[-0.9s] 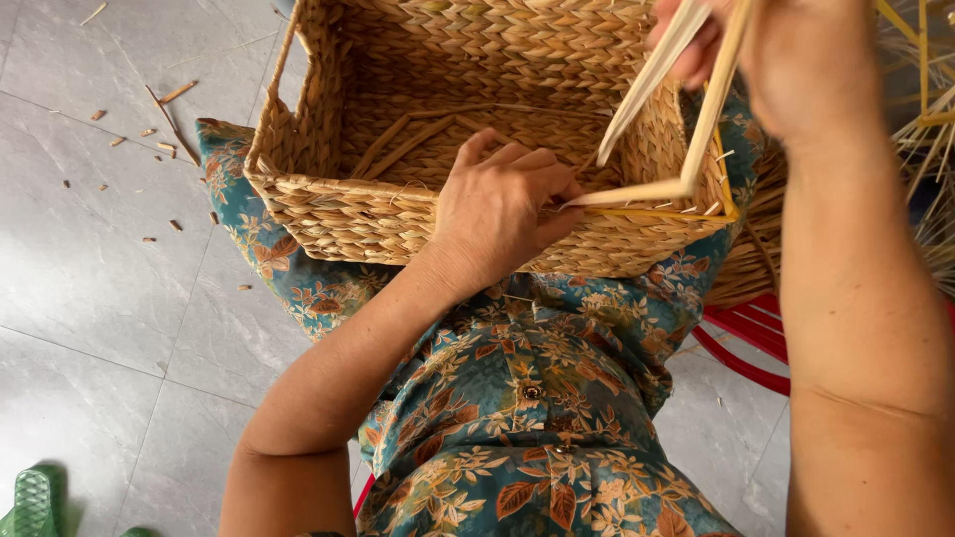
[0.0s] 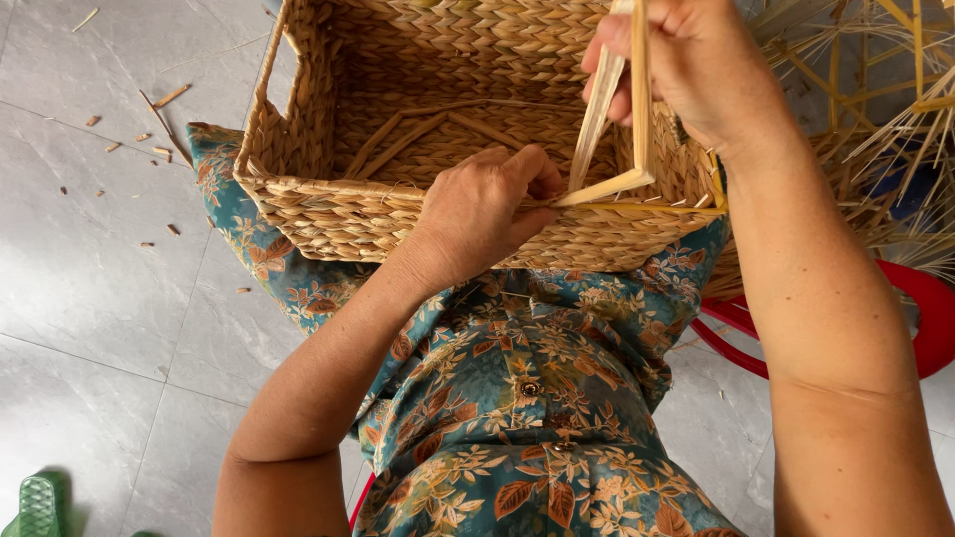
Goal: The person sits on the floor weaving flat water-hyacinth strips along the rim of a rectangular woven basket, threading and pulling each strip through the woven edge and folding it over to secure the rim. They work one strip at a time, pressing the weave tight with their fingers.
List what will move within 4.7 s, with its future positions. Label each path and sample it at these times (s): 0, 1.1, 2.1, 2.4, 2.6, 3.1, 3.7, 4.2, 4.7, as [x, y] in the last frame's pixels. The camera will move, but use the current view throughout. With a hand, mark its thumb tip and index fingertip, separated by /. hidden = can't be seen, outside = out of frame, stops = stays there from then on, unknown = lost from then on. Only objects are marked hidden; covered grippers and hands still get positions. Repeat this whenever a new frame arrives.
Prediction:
flat pale water-hyacinth strip: [640, 67] [623, 69] [592, 158] [629, 362] [628, 362] [618, 379] outside [671, 51] [633, 61]
left hand: [550, 217]/[541, 185] [566, 213]/[544, 177] [550, 199]/[535, 191] [552, 184]/[543, 181] [552, 181]/[534, 183] [553, 212]/[550, 194] [579, 184]/[568, 172] [565, 209]/[559, 197] [547, 216]/[544, 186]
right hand: [604, 23]/[594, 58] [593, 58]/[585, 86] [642, 352]/[649, 353] [617, 280]/[611, 253] [592, 270]/[589, 257] [662, 466]/[645, 432] unknown

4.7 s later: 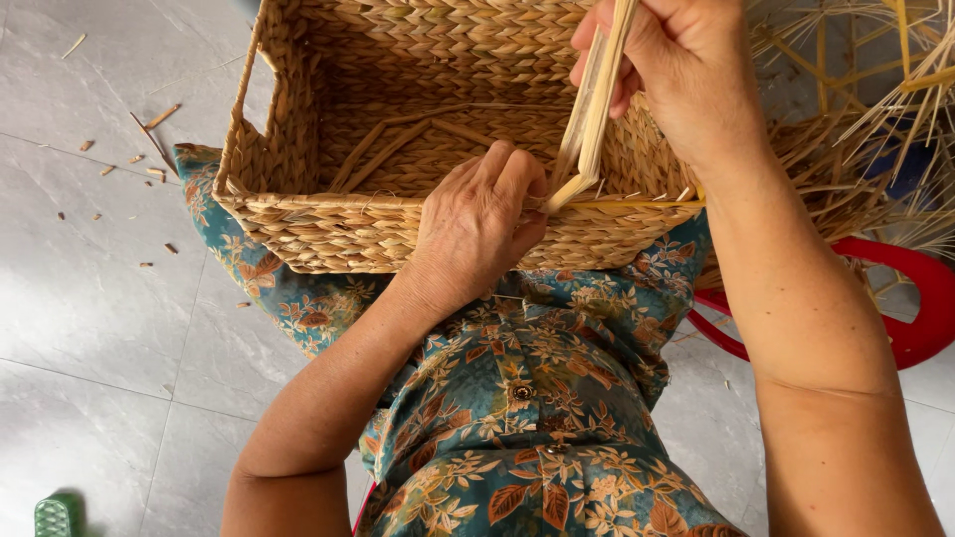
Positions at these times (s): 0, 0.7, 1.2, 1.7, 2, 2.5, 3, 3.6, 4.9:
flat pale water-hyacinth strip: [609, 60] [544, 82] [692, 360] [728, 297] [691, 343] [579, 23] [711, 32] [655, 73] [581, 101]
left hand: [535, 218]/[529, 189] [550, 193]/[529, 186] [553, 195]/[528, 193] [551, 197]/[544, 186] [531, 212]/[553, 193] [562, 192]/[553, 184] [580, 211]/[562, 200] [565, 215]/[558, 193] [550, 190]/[532, 188]
right hand: outside/[597, 45] [564, 234]/[575, 216] outside [772, 333]/[741, 300] [747, 376]/[711, 344] unknown

